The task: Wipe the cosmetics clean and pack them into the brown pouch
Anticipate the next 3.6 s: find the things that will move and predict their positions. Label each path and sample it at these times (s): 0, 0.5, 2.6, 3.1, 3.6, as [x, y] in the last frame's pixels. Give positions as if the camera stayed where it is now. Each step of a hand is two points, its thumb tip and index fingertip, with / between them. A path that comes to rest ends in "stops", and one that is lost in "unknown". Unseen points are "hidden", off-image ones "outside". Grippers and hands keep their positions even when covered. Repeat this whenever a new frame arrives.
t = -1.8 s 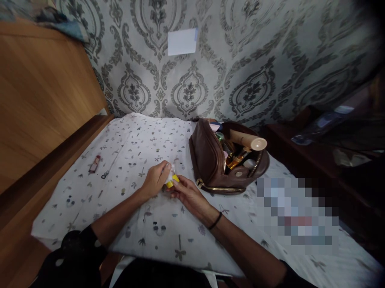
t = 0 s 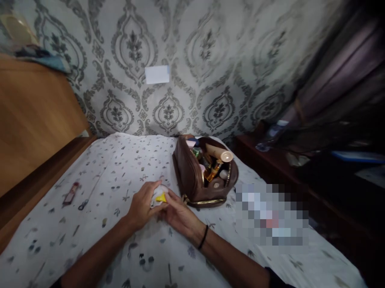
small yellow-lidded jar: [161, 198] [206, 165] [206, 160] stops
white wipe: [158, 193] [153, 189] [162, 202] [161, 200] [160, 198]
left hand: [165, 201]/[163, 182] [155, 187]/[157, 187] [163, 202]/[164, 199] unknown
right hand: [165, 194]/[160, 188] [207, 178]/[212, 149] [211, 163]/[210, 160] [217, 128]/[215, 135] [248, 144]/[240, 154]

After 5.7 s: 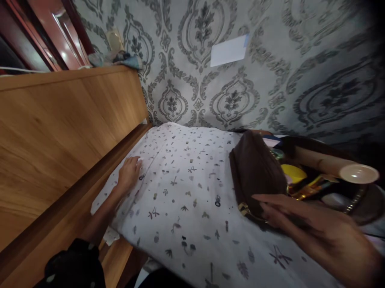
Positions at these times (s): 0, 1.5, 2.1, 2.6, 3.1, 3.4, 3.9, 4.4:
white wipe: [139, 162] [213, 185] [203, 179] [213, 191] [206, 183] [211, 190] [209, 191] [200, 180]
pink lip gloss tube: hidden [215, 203] [206, 200] [206, 200] [206, 199] [210, 194] [216, 186] [207, 195]
left hand: [141, 161]/[142, 158] [217, 191]/[215, 189] [204, 174]/[207, 176] [216, 193]/[215, 173] [211, 183]/[209, 182] [217, 195]/[214, 178] [216, 196]/[216, 179] [205, 175]/[203, 185]
right hand: [265, 210]/[255, 199] [228, 190]/[207, 209] [208, 204]/[202, 197] [214, 199]/[208, 191] [204, 208]/[203, 188] [209, 207]/[206, 189] [215, 200]/[209, 189] [207, 202]/[203, 189]

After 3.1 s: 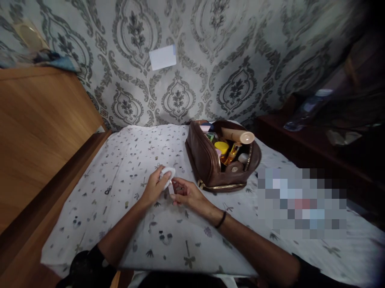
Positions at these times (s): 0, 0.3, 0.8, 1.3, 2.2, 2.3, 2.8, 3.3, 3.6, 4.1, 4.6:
white wipe: [168, 174] [173, 179] [171, 181] [163, 173] [168, 175] [171, 175] [174, 178] [164, 170] [169, 171] [173, 179] [171, 182]
pink lip gloss tube: [171, 188] [172, 183] [175, 174] [171, 184] [174, 178] [175, 176] [178, 171] [171, 181] [174, 178] [180, 173] [181, 174]
left hand: [172, 172]/[171, 172] [178, 181]/[174, 168] [176, 182]/[176, 168] [166, 168]/[167, 177] [175, 178]/[171, 162] [178, 183]/[174, 162] [177, 182]/[182, 173] [166, 170]/[170, 166] [169, 174]/[173, 164] [173, 178]/[178, 175] [174, 179]/[175, 180]
right hand: [170, 196]/[167, 180] [172, 194]/[169, 179] [175, 186]/[171, 179] [170, 190]/[167, 181] [176, 183]/[172, 174] [178, 181]/[174, 173] [180, 178]/[179, 171] [174, 187]/[168, 179] [176, 183]/[173, 175] [180, 179]/[177, 171] [180, 179]/[181, 167]

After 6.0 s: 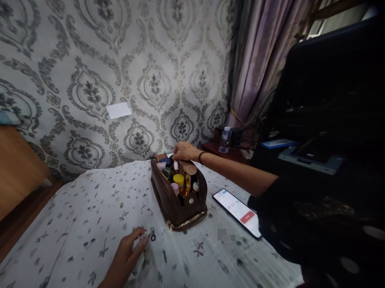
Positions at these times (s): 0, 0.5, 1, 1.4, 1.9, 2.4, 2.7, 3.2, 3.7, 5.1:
white wipe: [144, 238] [147, 238] [147, 238] [146, 242] [147, 241] [143, 247] [143, 246] [143, 247] [144, 240] [155, 218]
beige cosmetic tube: [188, 168] [187, 167] [182, 165] [178, 161] [181, 161] [178, 165] [177, 168] [176, 170] [179, 173] [178, 174]
left hand: [147, 237]/[149, 242] [148, 241]/[150, 242] [150, 240]/[151, 245] [151, 242]/[151, 246] [150, 241]/[151, 247] [152, 243]/[151, 248] [152, 243]/[153, 247] [153, 244]/[152, 250] [149, 233]/[149, 241] [160, 215]/[160, 222]
right hand: [175, 159]/[175, 155] [178, 159]/[183, 160] [184, 167]/[185, 164] [181, 155]/[186, 157] [187, 160]/[189, 162] [181, 171]/[181, 163] [179, 178]/[175, 169] [181, 185]/[176, 184] [198, 161]/[195, 159] [186, 184]/[175, 175]

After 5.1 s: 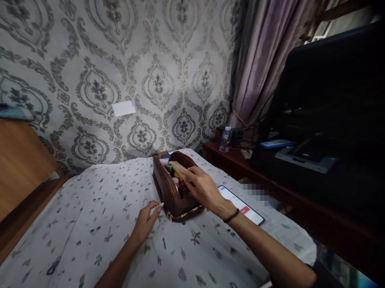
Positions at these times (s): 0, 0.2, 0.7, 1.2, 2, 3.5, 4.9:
left hand: [161, 206]/[161, 212] [161, 206]/[161, 213] [162, 207]/[162, 213] [162, 208]/[161, 214] [163, 208]/[162, 214] [162, 165]/[160, 158] [162, 168]/[161, 161]
right hand: [186, 178]/[176, 170] [184, 179]/[177, 171] [182, 183]/[180, 172] [186, 179]/[186, 175] [186, 180]/[186, 176] [182, 169]/[186, 160] [171, 183]/[174, 173]

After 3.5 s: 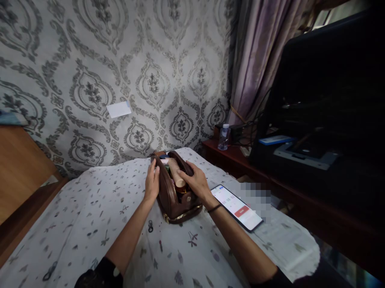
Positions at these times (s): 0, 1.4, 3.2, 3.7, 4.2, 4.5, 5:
beige cosmetic tube: [176, 173] [171, 164] [174, 165] [174, 165] [174, 167] hidden hidden
right hand: [178, 170]/[182, 160] [166, 185]/[170, 174] [171, 184]/[171, 176] [171, 185]/[171, 177] [170, 185]/[171, 177] [171, 183]/[172, 167] [169, 186]/[173, 166]

